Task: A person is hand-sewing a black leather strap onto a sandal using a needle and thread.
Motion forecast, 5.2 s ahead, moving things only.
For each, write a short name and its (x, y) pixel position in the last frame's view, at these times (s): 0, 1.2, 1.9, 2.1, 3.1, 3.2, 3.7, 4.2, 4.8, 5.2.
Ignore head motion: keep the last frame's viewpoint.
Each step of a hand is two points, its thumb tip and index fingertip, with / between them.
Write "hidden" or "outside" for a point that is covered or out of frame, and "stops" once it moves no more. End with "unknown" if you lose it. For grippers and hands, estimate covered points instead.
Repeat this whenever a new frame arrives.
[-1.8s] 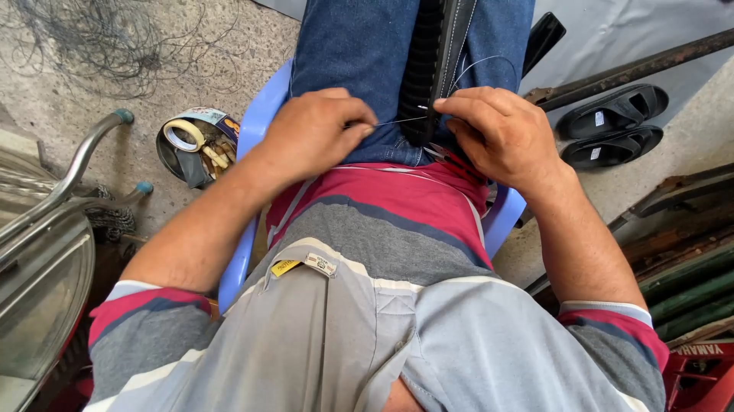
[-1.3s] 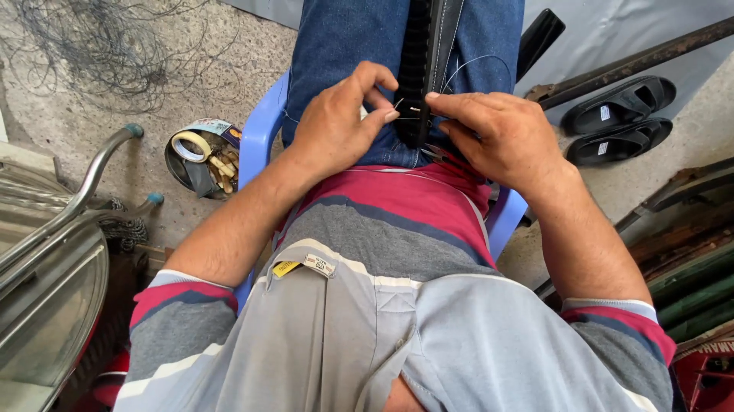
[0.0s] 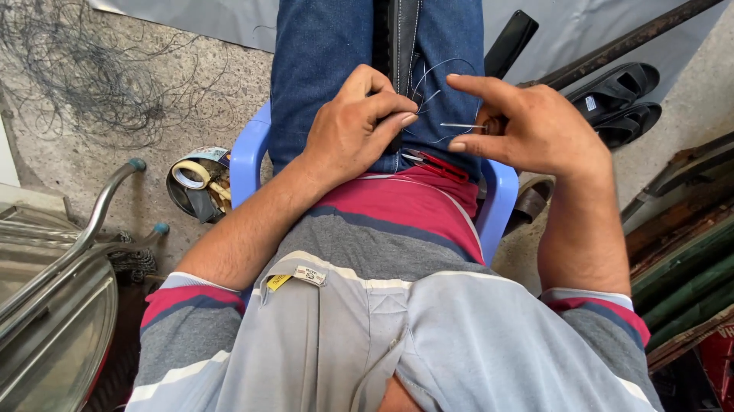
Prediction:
black sandal with white stitching: (397, 55) (393, 73) (395, 65) (393, 64) (395, 67) (396, 67) (395, 68) (400, 69) (402, 60) (396, 66)
stitching awl needle: (473, 126) hidden (436, 107) (435, 107) (410, 114) (409, 114) (409, 115) (403, 114) stops
thin white thread: (428, 97) (410, 120) (405, 107) (403, 107) (377, 117) (377, 117) (377, 117) (377, 117) (377, 117) (366, 135)
left hand: (411, 118)/(415, 107) (362, 135)/(370, 101) (389, 150)/(378, 85) (376, 133)/(379, 88) (387, 136)/(388, 62) (388, 137)/(387, 64) (387, 137)/(385, 66) (397, 134)/(392, 66) (392, 134)/(385, 76) (336, 157)/(340, 154)
right hand: (457, 152)/(450, 83) (442, 118)/(436, 87) (412, 100)/(413, 94) (410, 101)/(413, 95) (438, 114)/(405, 104) (438, 115)/(404, 103) (441, 115)/(404, 103) (427, 116)/(402, 103) (417, 112)/(404, 102) (420, 113)/(398, 100)

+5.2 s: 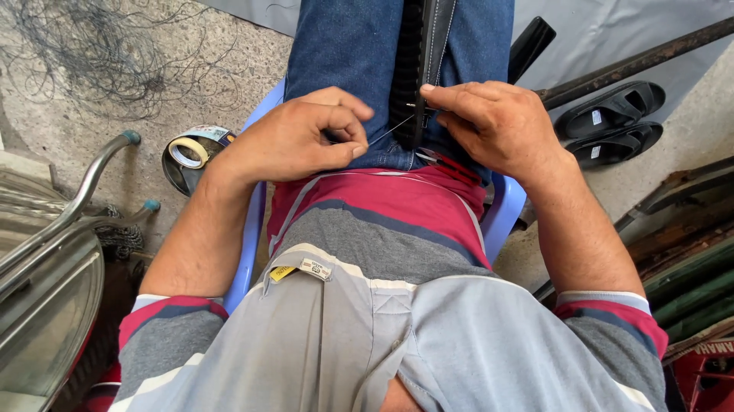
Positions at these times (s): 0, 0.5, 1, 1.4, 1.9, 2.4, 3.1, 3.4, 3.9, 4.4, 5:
black sandal with white stitching: (423, 62) (424, 61) (424, 60) (428, 42) (427, 57) (425, 62) (425, 60) (425, 60) (422, 64) (425, 68) (428, 63)
stitching awl needle: (424, 108) (425, 109) (464, 103) (500, 97) (470, 105) (451, 117) (461, 114) (464, 96) (462, 99) (457, 97) (434, 103)
thin white thread: (391, 130) (409, 110) (458, 100) (470, 105) (435, 107) (426, 122) (427, 117) (434, 102) (422, 109) (402, 107) (402, 107)
left hand: (357, 150)/(361, 148) (402, 120)/(399, 92) (406, 114)/(435, 69) (443, 118)/(447, 98) (426, 103)/(433, 94) (414, 137)/(418, 131) (383, 124)/(389, 114) (381, 181)/(404, 193) (389, 118)/(406, 85) (261, 42)/(244, 30) (411, 123)/(419, 53)
right hand: (444, 113)/(425, 97) (439, 115)/(429, 95) (521, 89)/(501, 50) (516, 104)/(491, 65) (441, 103)/(440, 99) (435, 128)/(436, 122) (448, 115)/(448, 108) (439, 93)/(438, 87) (429, 94)/(433, 89) (481, 112)/(458, 88) (460, 105)/(431, 91)

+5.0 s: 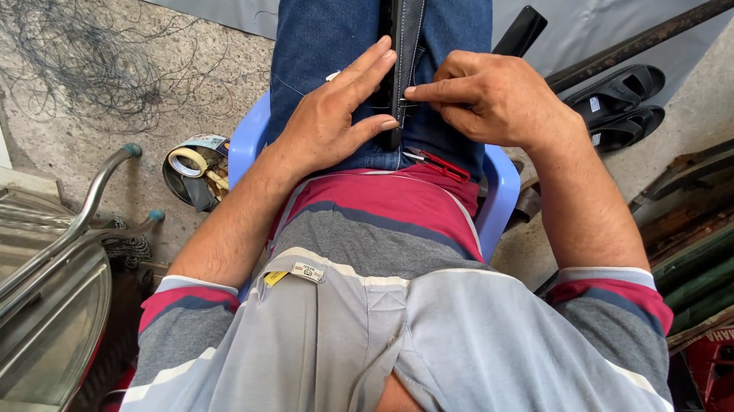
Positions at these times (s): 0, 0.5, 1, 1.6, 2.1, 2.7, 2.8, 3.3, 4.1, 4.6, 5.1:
black sandal with white stitching: (403, 63) (402, 65) (405, 63) (399, 57) (408, 49) (407, 29) (408, 22) (410, 14) (404, 26) (409, 7) outside
stitching awl needle: (413, 102) (408, 105) (404, 101) (406, 99) (409, 98) (474, 69) (473, 66) (468, 85) (440, 106) stops
thin white thread: (381, 108) (381, 108) (381, 108) (358, 118) (387, 94) (435, 80) (438, 77) (434, 76) (410, 109) (445, 84) (417, 113)
left hand: (392, 123)/(393, 53) (400, 123)/(395, 55) (407, 125)/(404, 52) (322, 139)/(329, 141) (376, 106)/(370, 77) (390, 90)/(413, 57) (411, 103)/(420, 53) (414, 93)/(418, 85) (397, 121)/(403, 117) (402, 129)/(405, 120) (398, 123)/(403, 116)
right hand: (439, 102)/(408, 90) (427, 111)/(408, 94) (417, 97)/(410, 95) (429, 106)/(406, 62) (428, 105)/(414, 60) (507, 87)/(479, 30) (504, 86)/(477, 28) (435, 97)/(428, 61) (419, 121)/(422, 109) outside (427, 124)/(431, 111)

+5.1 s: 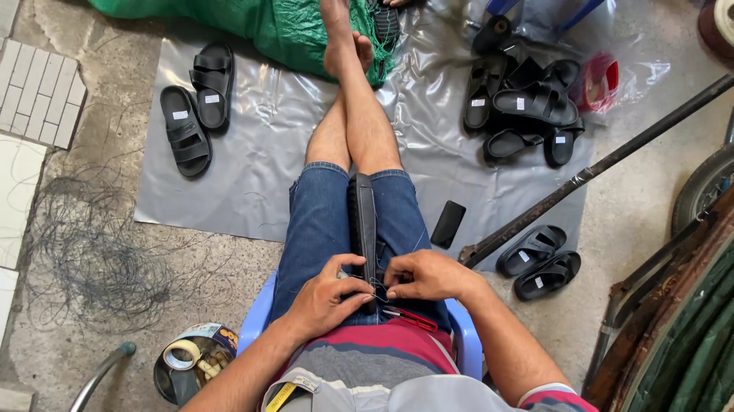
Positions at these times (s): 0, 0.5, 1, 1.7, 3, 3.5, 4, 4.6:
stitching awl needle: (397, 280) (386, 262) (386, 258) (383, 257) (376, 264) (372, 270) stops
thin white thread: (380, 291) (381, 286) (369, 285) hidden (351, 278) stops
left hand: (367, 299)/(370, 293) (366, 299)/(369, 294) (342, 296)/(347, 289) (353, 296)/(357, 264) (330, 264)/(332, 237) (362, 291)/(355, 242) (364, 292)/(356, 243) (370, 292)/(361, 243)
right hand: (389, 296)/(390, 287) (371, 267)/(371, 263) (368, 267)/(364, 257) (365, 266)/(361, 258) (391, 269)/(372, 261) (392, 269)/(369, 264) (394, 272)/(371, 266) (386, 268)/(369, 266)

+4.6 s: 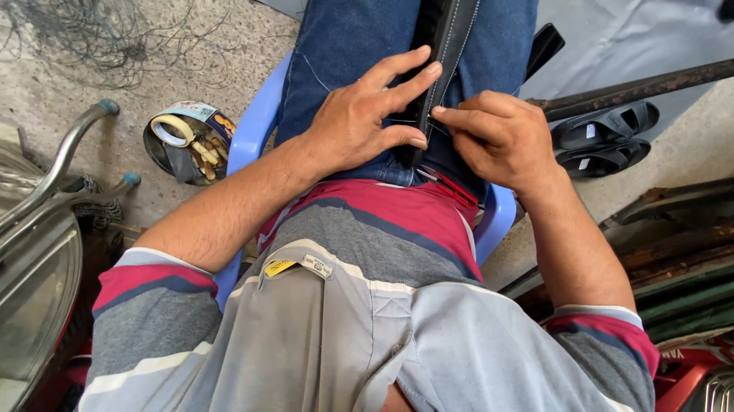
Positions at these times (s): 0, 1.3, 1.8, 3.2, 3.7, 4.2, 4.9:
black sandal with white stitching: (439, 69) (438, 65) (436, 70) (445, 60) (448, 56) (442, 65) (442, 73)
stitching awl needle: (436, 120) (430, 119) hidden hidden (472, 110) (473, 114) (461, 123)
thin white thread: (401, 120) (413, 117) (458, 113) (449, 122) (447, 126) (440, 123) (412, 128)
left hand: (420, 145)/(437, 68) (399, 121)/(404, 91) (399, 120)/(447, 83) (391, 148)/(414, 139) (406, 169)/(423, 174) (407, 129)/(420, 87) (316, 39)/(303, 1)
right hand: (459, 121)/(436, 111) (439, 131)/(432, 98) (525, 122)/(501, 80) outside (451, 102)/(450, 94) (446, 102)/(446, 95) (483, 140)/(460, 119)

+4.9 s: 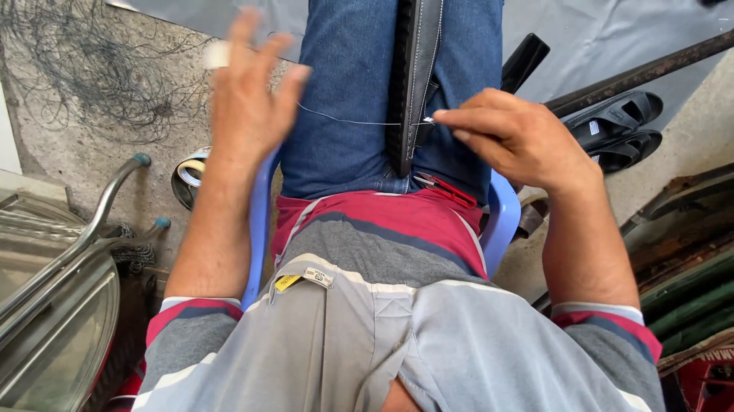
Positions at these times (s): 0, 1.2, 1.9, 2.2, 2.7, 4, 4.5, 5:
black sandal with white stitching: (413, 80) (416, 82) (421, 83) (412, 82) (417, 77) (423, 51) (424, 58) (421, 67)
stitching awl needle: (437, 121) (422, 121) (420, 116) (418, 117) (426, 119) (499, 130) (465, 110) (444, 118)
thin white thread: (373, 122) (373, 122) (373, 122) (380, 124) (400, 123) (469, 116) (455, 137) (442, 150)
left hand: (305, 69)/(291, 41) (405, 141)/(408, 73) (419, 143)/(421, 72) (374, 136)/(376, 128) (399, 140)/(416, 132) (435, 121)/(437, 116) (421, 147)/(420, 140) (418, 151)/(422, 143)
right hand: (460, 134)/(435, 117) (455, 123)/(419, 110) (433, 117)/(425, 111) (435, 122)/(421, 106) (439, 124)/(421, 93) (487, 152)/(478, 109) (448, 106)/(447, 113) (437, 124)/(448, 125)

